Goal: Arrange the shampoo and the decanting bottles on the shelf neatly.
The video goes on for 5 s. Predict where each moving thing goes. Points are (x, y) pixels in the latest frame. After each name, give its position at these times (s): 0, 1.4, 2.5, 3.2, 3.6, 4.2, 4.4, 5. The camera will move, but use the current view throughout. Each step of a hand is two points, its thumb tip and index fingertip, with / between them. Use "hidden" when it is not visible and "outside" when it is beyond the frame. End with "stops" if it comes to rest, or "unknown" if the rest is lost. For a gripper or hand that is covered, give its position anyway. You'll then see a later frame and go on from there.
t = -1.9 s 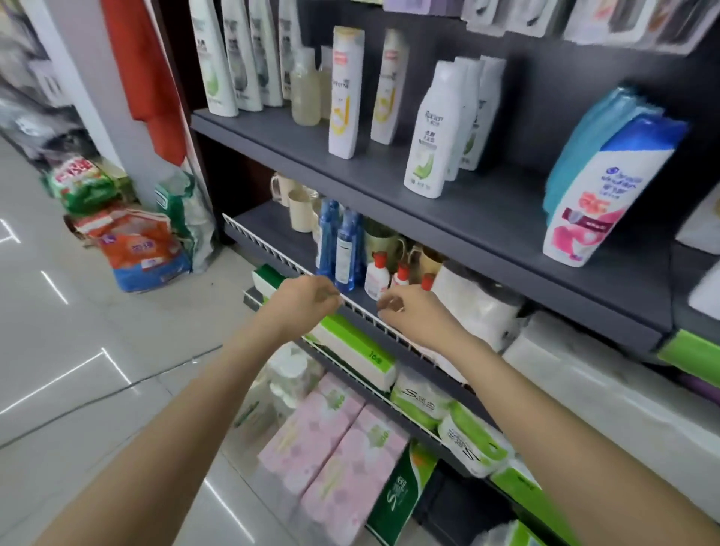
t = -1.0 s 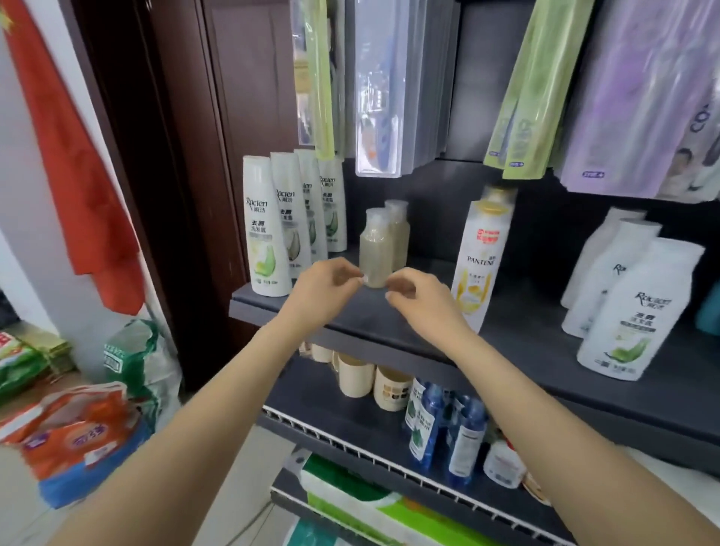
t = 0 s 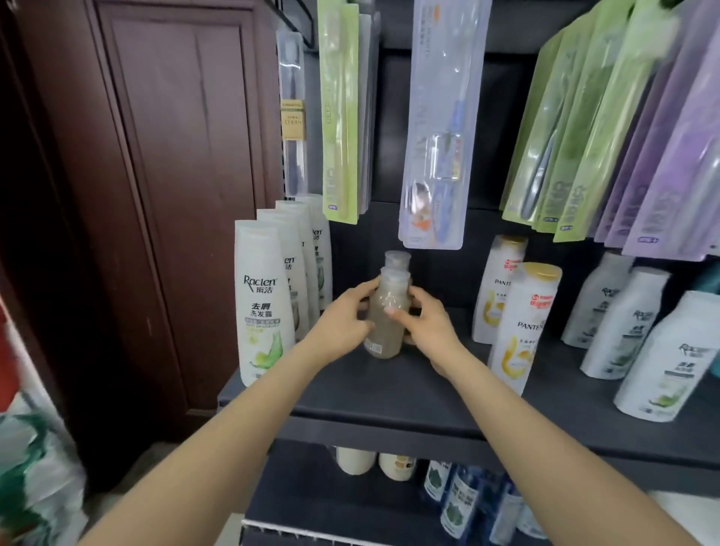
translucent decanting bottle: (397, 268) (397, 268) (397, 268) (397, 268) (398, 267) (420, 304) (425, 314) (429, 322)
left hand: (371, 326)/(383, 275) (372, 352)/(359, 299) (406, 323)/(393, 289) (402, 315)/(389, 280) (397, 281)/(396, 262) (394, 281)/(393, 271) (393, 282)/(391, 274) (389, 281)/(385, 255)
right hand: (384, 306)/(393, 284) (434, 302)/(428, 277) (405, 280)/(408, 260) (387, 278)/(400, 269) (409, 257)/(408, 252) (415, 268)/(421, 261) (428, 275)/(434, 268) (436, 277)/(443, 265)

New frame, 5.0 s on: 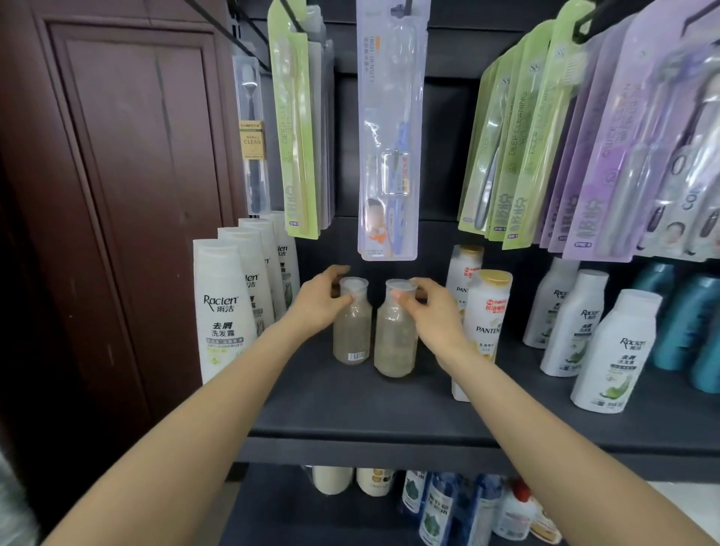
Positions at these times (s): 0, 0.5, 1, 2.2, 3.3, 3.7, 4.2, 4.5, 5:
translucent decanting bottle: (396, 332) (391, 325) (379, 327) (361, 325) (397, 318) (394, 310) (383, 307) (381, 306) (360, 280)
left hand: (354, 294)/(350, 268) (353, 295)/(351, 273) (366, 353)/(364, 326) (345, 365)/(333, 309) (330, 298)/(334, 275) (353, 308)/(359, 279) (362, 320)/(360, 281) stops
right hand: (398, 287)/(405, 276) (397, 276)/(397, 269) (407, 279)/(408, 287) (402, 300)/(393, 285) (400, 293)/(407, 276) (395, 286)/(402, 272) (379, 288)/(385, 275) (381, 294)/(383, 282) (374, 291)/(372, 282)

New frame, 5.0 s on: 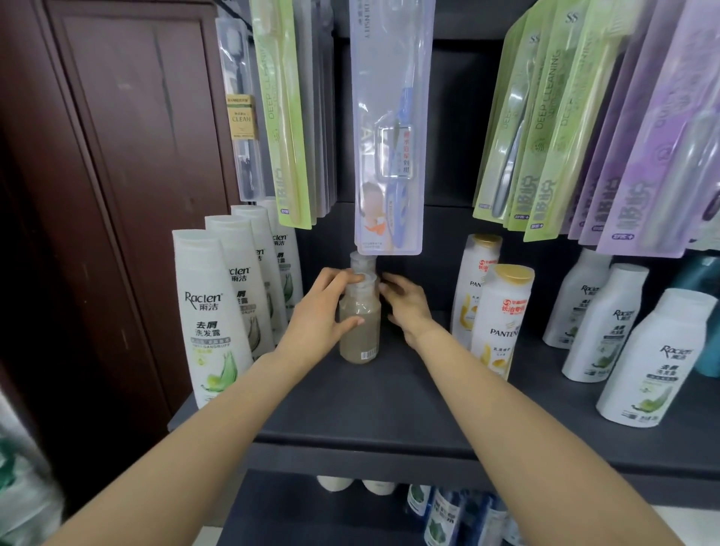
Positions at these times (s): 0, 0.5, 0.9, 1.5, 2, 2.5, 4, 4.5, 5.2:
white Rocien shampoo bottle with lime-green graphic: (210, 320) (210, 320) (210, 320) (208, 328) (239, 338) (201, 347) (180, 335) (227, 329) (190, 333)
left hand: (364, 319)/(361, 277) (348, 320)/(343, 280) (181, 332)/(165, 300) (170, 338)/(162, 262) (187, 401)/(194, 331) (93, 413)/(134, 333) (146, 379)/(171, 310) (196, 367)/(219, 317) (196, 241)/(224, 204)
right hand: (379, 285)/(378, 274) (380, 310)/(372, 295) (249, 317)/(252, 287) (184, 316)/(194, 291) (229, 318)/(240, 309) (160, 315)/(214, 302) (111, 285)/(184, 273) (187, 303)/(226, 286) (175, 249)/(200, 224)

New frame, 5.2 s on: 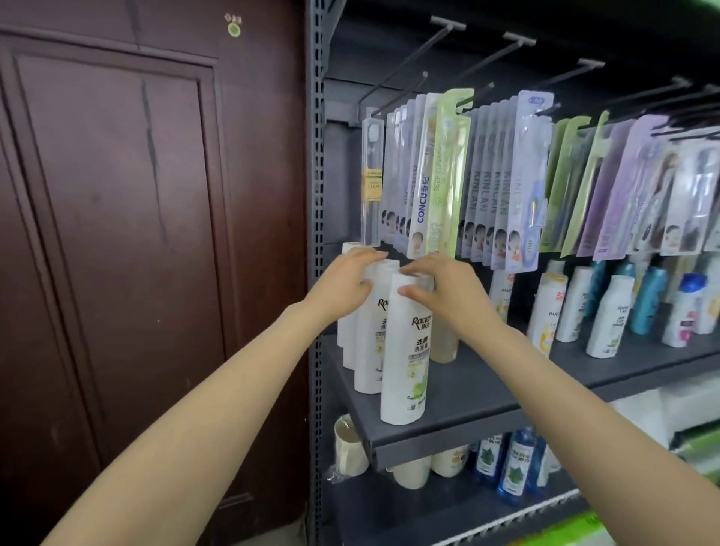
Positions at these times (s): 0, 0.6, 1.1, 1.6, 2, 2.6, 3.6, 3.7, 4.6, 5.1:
white Rocien shampoo bottle with brown-gold graphic: (374, 328) (368, 324) (304, 329) (269, 335) (281, 323) (291, 320) (304, 311) (315, 310) (368, 321) (371, 321)
left hand: (367, 282)/(383, 251) (375, 302)/(368, 264) (305, 288)/(299, 245) (254, 322)/(256, 275) (267, 353)/(266, 292) (240, 390)/(257, 319) (308, 317)/(308, 274) (320, 315)/(321, 276) (371, 291)/(369, 268) (345, 258)/(359, 232)
right hand: (397, 286)/(398, 267) (402, 286)/(399, 265) (304, 322)/(314, 270) (264, 324)/(286, 307) (262, 294)/(299, 288) (308, 304)/(306, 287) (314, 253)/(337, 225) (327, 241)/(343, 217) (370, 270)/(374, 259) (378, 265)/(379, 255)

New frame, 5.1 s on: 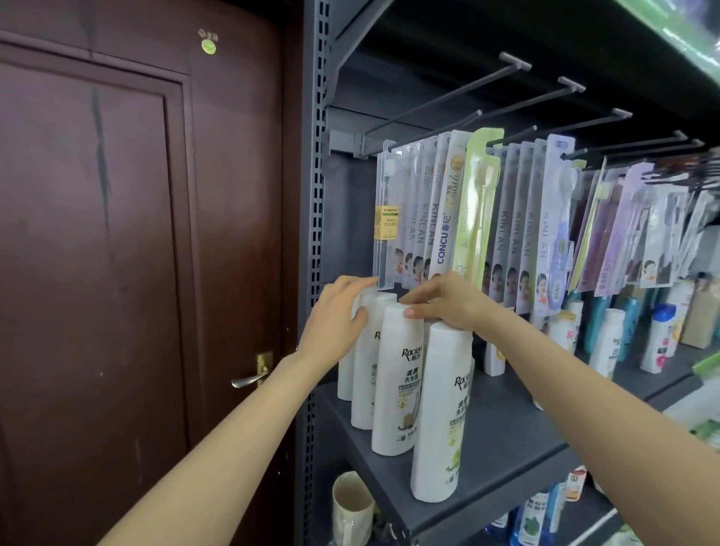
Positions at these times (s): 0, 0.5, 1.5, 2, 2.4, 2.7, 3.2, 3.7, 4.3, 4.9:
white Rocien shampoo bottle with dark-green graphic: (367, 362) (370, 362) (306, 389) (278, 385) (275, 380) (272, 376) (260, 385) (292, 350) (323, 345) (351, 348)
left hand: (361, 304)/(375, 274) (381, 327)/(371, 301) (311, 311)/(303, 287) (280, 394)/(275, 328) (243, 432)/(245, 361) (225, 443)/(230, 369) (205, 474)/(208, 368) (272, 414)/(270, 328) (343, 347)/(334, 300) (368, 317)/(353, 291)
right hand: (403, 312)/(398, 299) (402, 307)/(397, 300) (308, 338)/(306, 304) (315, 327)/(321, 306) (321, 324)/(323, 316) (317, 321)/(319, 318) (306, 362)/(308, 288) (315, 312)/(328, 288) (346, 263)/(343, 250) (390, 306)/(389, 292)

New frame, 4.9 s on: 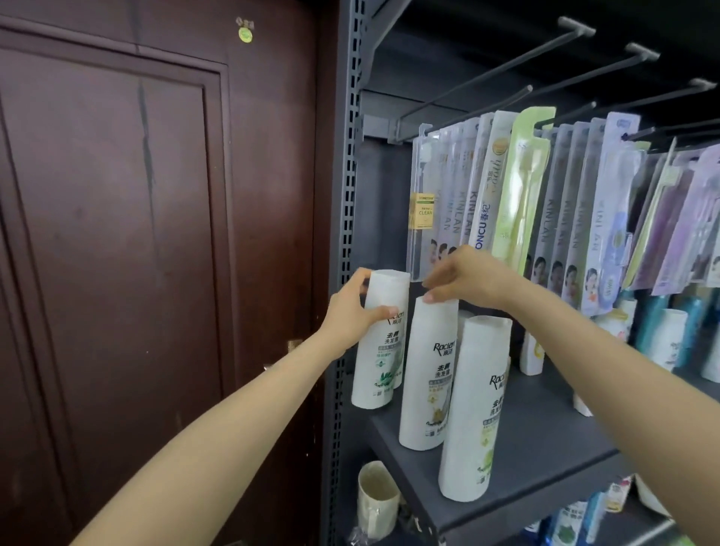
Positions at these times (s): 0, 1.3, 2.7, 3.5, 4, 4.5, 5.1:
white Rocien shampoo bottle with dark-green graphic: (380, 340) (396, 360) stops
white Rocien shampoo bottle with dark-green graphic: (399, 343) (399, 343) (329, 377) (307, 352) (311, 356) (320, 351) (344, 361)
left hand: (399, 309)/(384, 282) (378, 289)/(395, 268) (335, 297)/(331, 271) (257, 420)/(260, 354) (246, 445)/(245, 348) (261, 433)/(264, 339) (360, 355)/(348, 291)
right hand: (422, 299)/(422, 284) (415, 306)/(413, 280) (321, 322)/(324, 296) (341, 316)/(336, 318) (336, 334)/(336, 309) (332, 337)/(336, 306) (354, 295)/(359, 289)

